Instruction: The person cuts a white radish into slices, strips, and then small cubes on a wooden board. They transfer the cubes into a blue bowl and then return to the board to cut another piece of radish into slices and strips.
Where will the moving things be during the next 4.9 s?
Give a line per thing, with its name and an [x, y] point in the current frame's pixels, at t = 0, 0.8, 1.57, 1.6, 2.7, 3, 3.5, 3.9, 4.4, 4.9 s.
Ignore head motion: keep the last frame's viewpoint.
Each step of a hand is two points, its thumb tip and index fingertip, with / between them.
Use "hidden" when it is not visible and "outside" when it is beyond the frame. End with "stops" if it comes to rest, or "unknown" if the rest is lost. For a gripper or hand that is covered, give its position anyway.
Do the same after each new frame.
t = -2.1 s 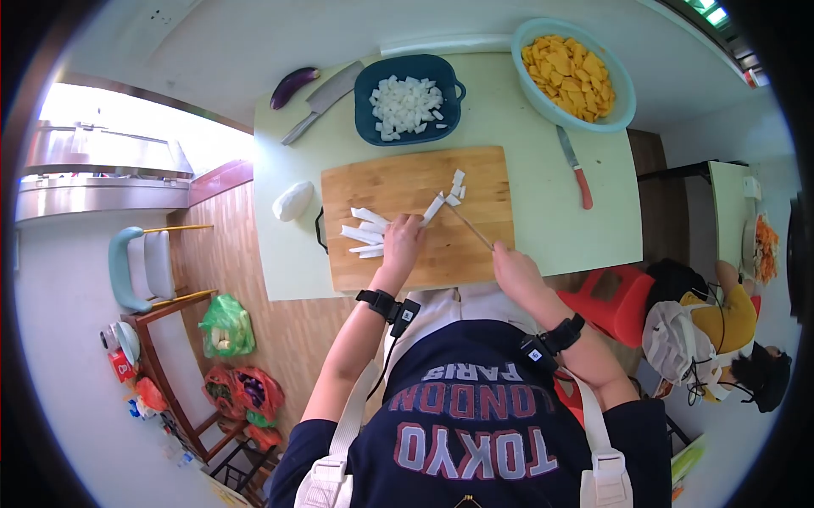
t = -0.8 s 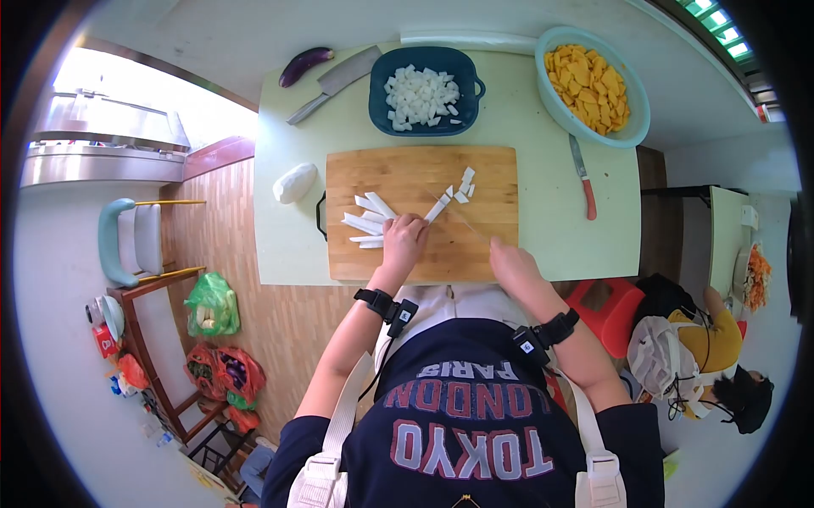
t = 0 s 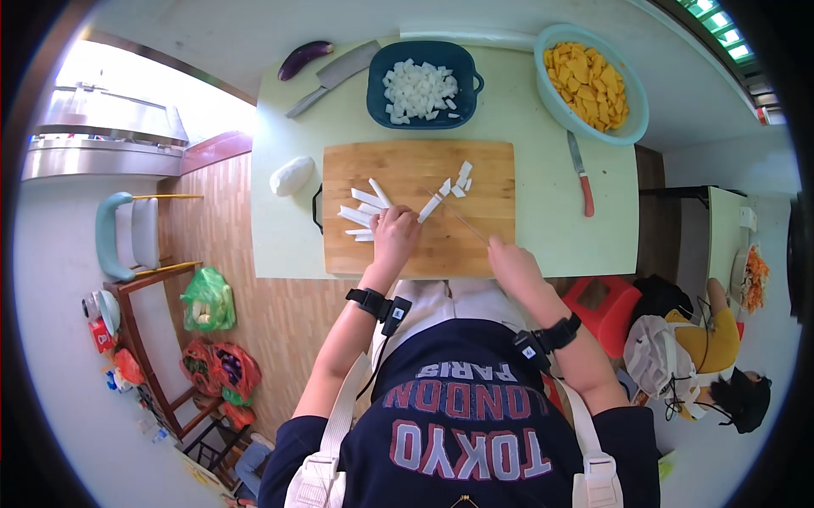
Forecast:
steel cleaver: [468, 222] [456, 218] [459, 234] [459, 233] [452, 231] [459, 228] [456, 215] [454, 209] [444, 206] [439, 196]
white radish strip: [380, 193] [380, 193] [380, 193] [380, 193] [388, 215] [392, 201] [412, 193] [408, 200] stops
left hand: [417, 225]/[417, 218] [421, 223]/[420, 223] [418, 223]/[416, 223] [418, 223]/[416, 223] [386, 207]/[391, 201] [376, 201]/[381, 196] [406, 213]/[406, 207] [405, 220]/[401, 218] stops
right hand: [493, 250]/[497, 249] [485, 249]/[489, 249] [487, 262]/[493, 261] [488, 262]/[493, 260] [486, 261]/[492, 261] [487, 259]/[494, 261] [483, 248]/[490, 249] [475, 237]/[484, 238] [472, 238]/[480, 237] [467, 226]/[473, 229]

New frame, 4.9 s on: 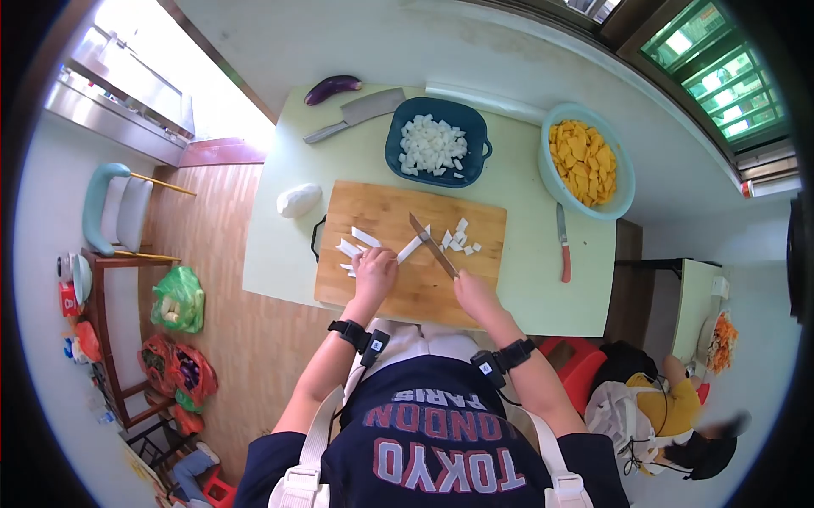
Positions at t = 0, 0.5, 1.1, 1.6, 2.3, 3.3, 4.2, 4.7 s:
steel cleaver: [435, 248] [437, 274] [436, 276] [425, 261] [425, 279] [441, 268] [439, 267] [433, 257]
white radish strip: [365, 237] [365, 237] [365, 237] [365, 237] [365, 237] [371, 238] [409, 250] [408, 250]
left hand: [395, 263]/[395, 258] [397, 265]/[401, 263] [395, 264]/[397, 262] [397, 264]/[398, 262] [398, 263]/[397, 265] [361, 240]/[367, 231] [400, 264]/[399, 261] [399, 263]/[399, 263]
right hand: [455, 279]/[460, 282] [457, 300]/[459, 299] [457, 301]/[459, 301] [446, 289]/[451, 292] [449, 305]/[451, 303] [461, 299]/[466, 303] [464, 303]/[466, 300] [450, 279]/[452, 278]

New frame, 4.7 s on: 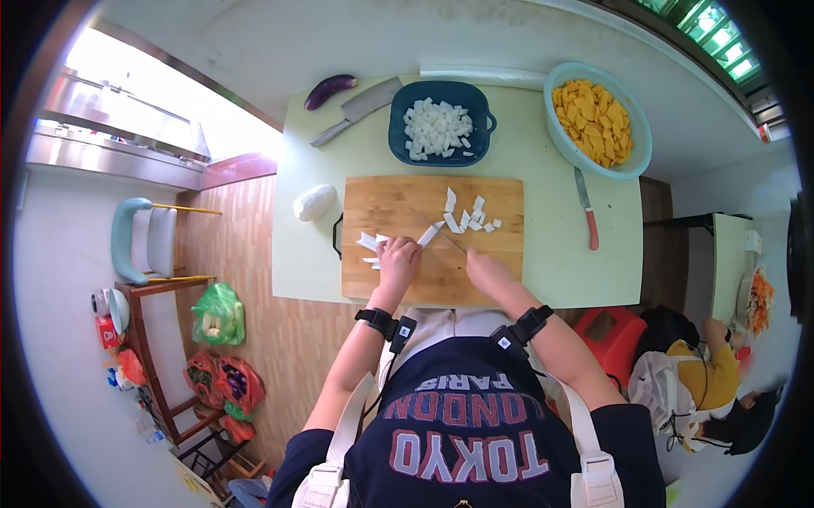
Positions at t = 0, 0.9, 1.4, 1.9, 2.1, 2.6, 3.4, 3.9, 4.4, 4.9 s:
steel cleaver: [452, 240] [444, 235] [445, 253] [437, 239] [454, 257] [441, 254] [467, 248] [454, 254] [451, 248] [456, 259]
white radish strip: [384, 239] [384, 239] [384, 239] [384, 239] [384, 239] [384, 239] [416, 233] [429, 241] stops
left hand: [419, 250]/[418, 250] [418, 253]/[419, 251] [418, 252]/[421, 245] [415, 255]/[417, 251] [409, 259]/[410, 256] [414, 255]/[414, 255] [412, 241]/[410, 230] [422, 257]/[419, 254] stops
right hand: [472, 260]/[474, 259] [472, 262]/[475, 261] [480, 285]/[481, 281] [466, 264]/[469, 263] [477, 279]/[480, 278] [465, 277]/[467, 275] [493, 281]/[500, 283] [488, 285]/[491, 280] [484, 266]/[483, 260] [493, 284]/[494, 281]

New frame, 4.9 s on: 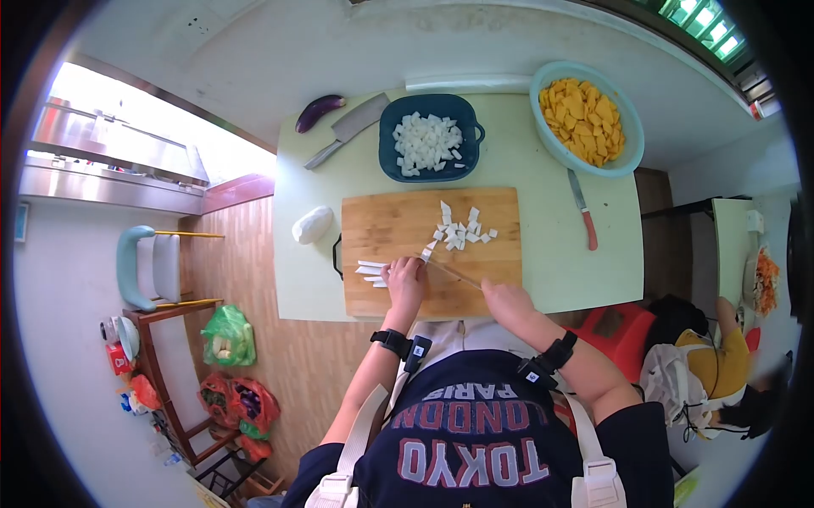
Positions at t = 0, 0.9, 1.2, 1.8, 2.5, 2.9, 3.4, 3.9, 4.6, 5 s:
steel cleaver: [454, 273] [449, 279] [436, 273] [463, 257] [458, 270] [458, 278] [442, 260] [447, 279] [459, 268] [450, 274]
white radish strip: [371, 264] [371, 264] [371, 264] [401, 255] [427, 251] [424, 258] [424, 261] [422, 262] [432, 262] [432, 264]
left hand: [423, 265]/[421, 264] [417, 271]/[417, 267] [416, 270]/[416, 266] [390, 259]/[391, 251] [417, 271]/[414, 267] [414, 278]/[411, 273] [412, 277]/[409, 275] [411, 280]/[409, 278] [425, 273]/[423, 272] [426, 273]/[424, 272]
right hand: [492, 295]/[493, 291] [485, 303]/[486, 299] [469, 294]/[470, 291] [489, 286]/[496, 287] [483, 296]/[486, 292] [487, 311]/[490, 306] [470, 281]/[475, 280] [480, 306]/[482, 302] [487, 297]/[492, 296] [484, 301]/[486, 299]

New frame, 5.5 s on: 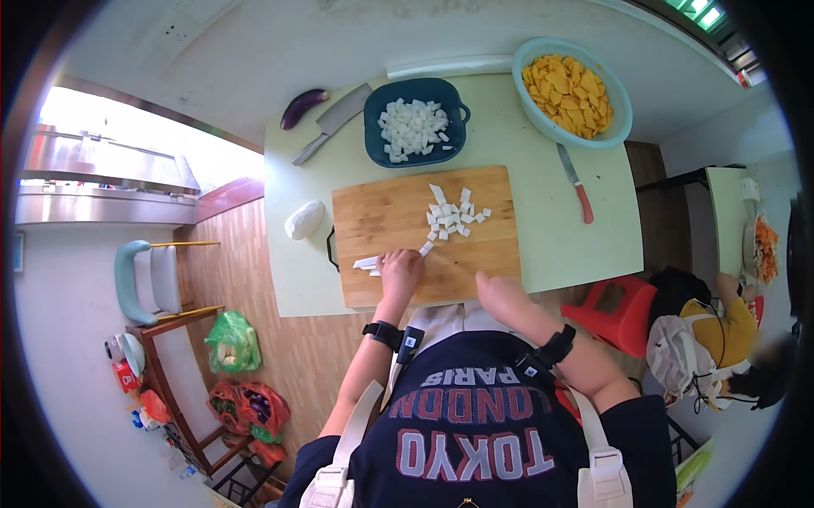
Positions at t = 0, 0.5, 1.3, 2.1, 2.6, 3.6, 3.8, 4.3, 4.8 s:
steel cleaver: [454, 263] [442, 248] [476, 212] [461, 183] [507, 178] [492, 232] [494, 242] [472, 232] [472, 237]
white radish strip: [366, 262] [366, 262] [366, 262] [366, 262] [366, 262] [436, 227] stops
pile of white radish cubes: [454, 213] [454, 213] [459, 212] [439, 130] [422, 120] hidden hidden hidden hidden
left hand: [420, 260]/[417, 258] [427, 255]/[418, 246] [455, 212]/[446, 187] [456, 142]/[439, 118] [419, 147]/[417, 143] [434, 234]/[430, 230] [442, 242]/[432, 231] [440, 241]/[437, 238] [440, 239]/[438, 236]
right hand: [484, 289]/[486, 286] [476, 271]/[482, 271] [491, 237]/[495, 244] [466, 189]/[469, 195] [523, 209]/[523, 215] [516, 272]/[516, 256] [515, 275]/[517, 263] [502, 270]/[505, 264] [502, 271]/[504, 266]

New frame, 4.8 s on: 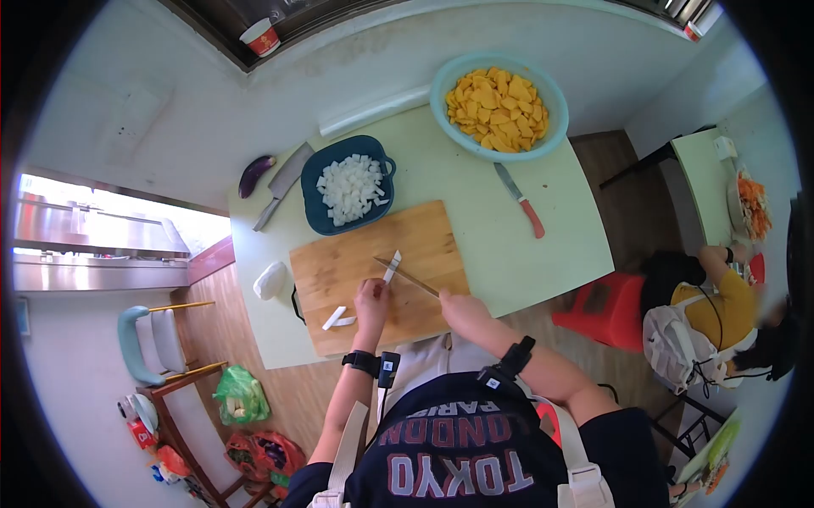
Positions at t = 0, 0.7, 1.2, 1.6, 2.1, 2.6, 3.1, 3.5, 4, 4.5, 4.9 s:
steel cleaver: [411, 278] [414, 283] [423, 283] [407, 293] [408, 292] [406, 281] [402, 290] [402, 288] [408, 293] [403, 300] [423, 267]
white radish strip: [392, 267] [394, 270] [388, 275] [384, 275] [381, 275] [383, 276] [382, 278] [380, 281] [378, 288] [379, 286] [381, 280]
right hand: [446, 306]/[449, 300] [453, 310]/[454, 304] [458, 310]/[463, 303] [445, 320]/[444, 312] [447, 318]/[446, 310] [436, 303]/[439, 299] [444, 316]/[444, 309] [437, 311]/[438, 305] [439, 312]/[441, 308] [434, 321]/[434, 316] [446, 295]/[456, 292]

